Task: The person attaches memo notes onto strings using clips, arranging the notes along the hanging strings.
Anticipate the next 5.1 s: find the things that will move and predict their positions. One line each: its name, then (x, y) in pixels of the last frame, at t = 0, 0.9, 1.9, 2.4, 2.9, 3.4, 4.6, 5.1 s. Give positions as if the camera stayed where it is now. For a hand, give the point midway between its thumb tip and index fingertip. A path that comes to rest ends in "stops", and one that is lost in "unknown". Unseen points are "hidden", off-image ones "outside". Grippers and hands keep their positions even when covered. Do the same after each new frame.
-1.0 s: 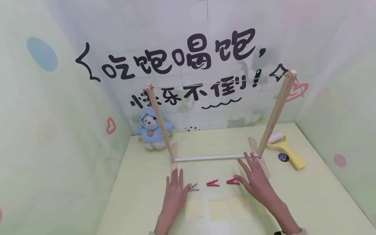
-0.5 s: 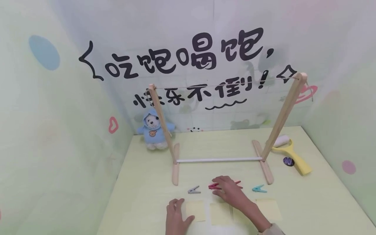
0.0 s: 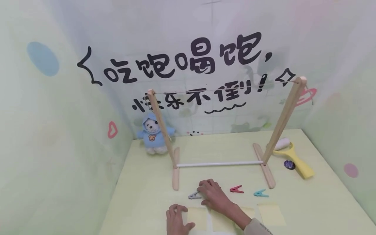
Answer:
gray clothespin: (194, 195) (197, 189) (214, 142) (203, 106) (196, 83) (190, 87) (184, 94) (184, 94)
yellow memo note: (197, 217) hidden (193, 160) (193, 120) (191, 105) (190, 104) (188, 106) (187, 101)
right hand: (201, 199) (199, 188) (218, 143) (206, 103) (199, 77) (191, 82) (202, 84) (245, 126)

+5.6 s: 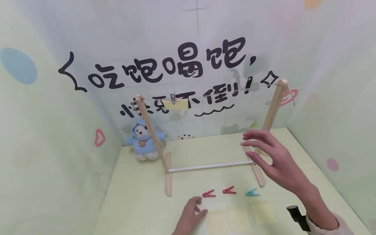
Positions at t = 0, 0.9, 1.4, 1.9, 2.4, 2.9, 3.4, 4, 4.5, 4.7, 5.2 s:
red clothespin: (209, 194) (209, 194) (209, 194) (209, 192) (216, 187) (218, 176) (214, 139) (211, 102) (207, 92) (207, 90) (202, 94)
yellow memo note: (217, 221) (217, 221) (215, 219) (214, 219) (212, 214) (211, 202) (210, 156) (205, 120) (203, 112) (203, 110) (203, 109)
left hand: (205, 203) (209, 220) (208, 221) (207, 219) (206, 214) (205, 202) (202, 155) (196, 120) (196, 112) (195, 109) (194, 107)
right hand: (244, 151) (220, 182) (213, 197) (215, 194) (215, 185) (218, 175) (218, 137) (213, 98) (209, 85) (209, 83) (203, 88)

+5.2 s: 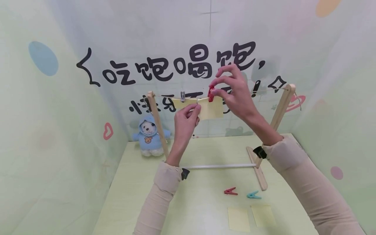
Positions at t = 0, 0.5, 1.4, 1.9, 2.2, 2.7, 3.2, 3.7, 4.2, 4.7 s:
left hand: (202, 106) (202, 106) (202, 110) (200, 114) (200, 120) (218, 178) (236, 214) (235, 218) (233, 214) (230, 214)
right hand: (212, 88) (208, 88) (226, 88) (259, 125) (266, 150) (272, 171) (259, 178) (237, 191) (236, 194) (237, 194)

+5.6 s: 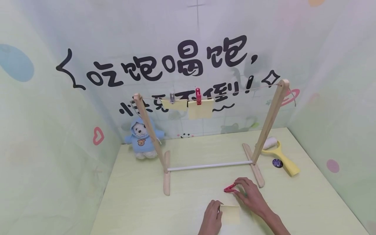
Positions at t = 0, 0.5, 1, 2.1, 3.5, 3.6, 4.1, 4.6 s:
red clothespin: (230, 188) (234, 186) (238, 169) (237, 86) (226, 91) (226, 91) stops
yellow memo note: (230, 214) (233, 215) (230, 201) (229, 121) (227, 106) (227, 106) (227, 106) (226, 103)
left hand: (225, 211) (227, 211) (224, 197) (223, 119) (220, 103) (220, 103) (219, 108) (220, 118)
right hand: (235, 189) (236, 184) (241, 170) (242, 81) (229, 87) (229, 87) (256, 92) (293, 136)

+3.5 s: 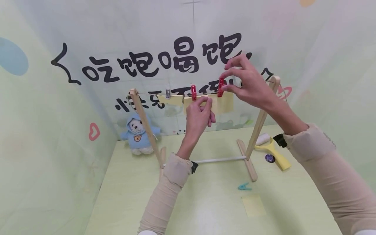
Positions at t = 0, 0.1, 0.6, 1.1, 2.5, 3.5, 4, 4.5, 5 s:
turquoise clothespin: (244, 187) (244, 187) (244, 187) (244, 187) (244, 187) (244, 187) (244, 185) (243, 183) (248, 174)
yellow memo note: (254, 206) (254, 206) (254, 206) (254, 206) (254, 206) (251, 205) (250, 204) (248, 201) (248, 198)
left hand: (214, 99) (214, 99) (214, 103) (215, 114) (251, 204) (248, 206) (248, 205) (246, 202) (244, 195)
right hand: (223, 84) (223, 83) (248, 88) (283, 130) (257, 177) (247, 188) (249, 189) (248, 186) (253, 177)

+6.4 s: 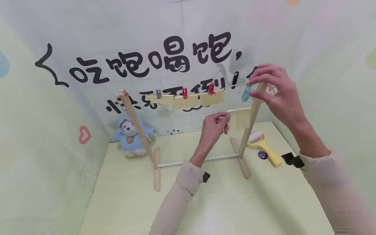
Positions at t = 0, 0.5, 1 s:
turquoise clothespin: (247, 93) (241, 78) (239, 82)
yellow memo note: (239, 119) (240, 100) (241, 97)
left hand: (232, 116) (232, 97) (233, 93)
right hand: (251, 88) (244, 71) (240, 75)

